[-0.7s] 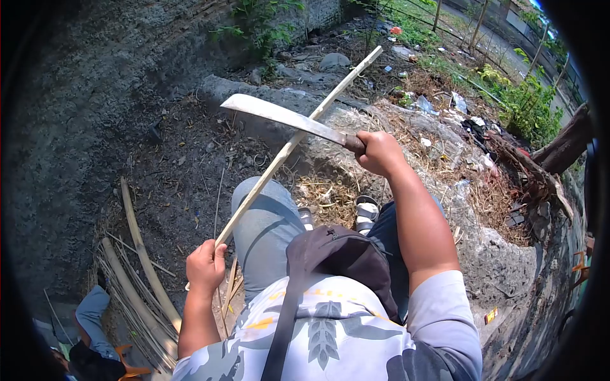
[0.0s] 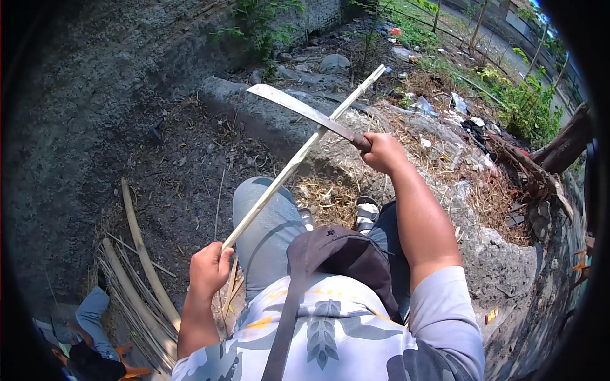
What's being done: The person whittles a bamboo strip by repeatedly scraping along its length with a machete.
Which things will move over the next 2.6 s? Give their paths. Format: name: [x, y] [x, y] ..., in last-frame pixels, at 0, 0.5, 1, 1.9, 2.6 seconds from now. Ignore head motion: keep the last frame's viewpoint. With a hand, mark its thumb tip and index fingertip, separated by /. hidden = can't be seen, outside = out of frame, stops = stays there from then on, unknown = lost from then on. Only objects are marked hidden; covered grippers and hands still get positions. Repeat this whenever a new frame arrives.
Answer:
machete with a dark wooden handle: [315, 115] [357, 97] [341, 95] [296, 164] [299, 140]
long pale bamboo strip: [295, 162] [289, 171] [296, 172] [276, 179] [277, 174]
left hand: [229, 248]/[223, 252] [207, 259]/[201, 263] [219, 266]/[215, 268] [227, 261]/[224, 270] [230, 263]/[221, 271]
right hand: [366, 153]/[364, 145] [385, 143]/[385, 137] [364, 146]/[373, 144] [347, 179]/[356, 168] [350, 163]/[352, 156]

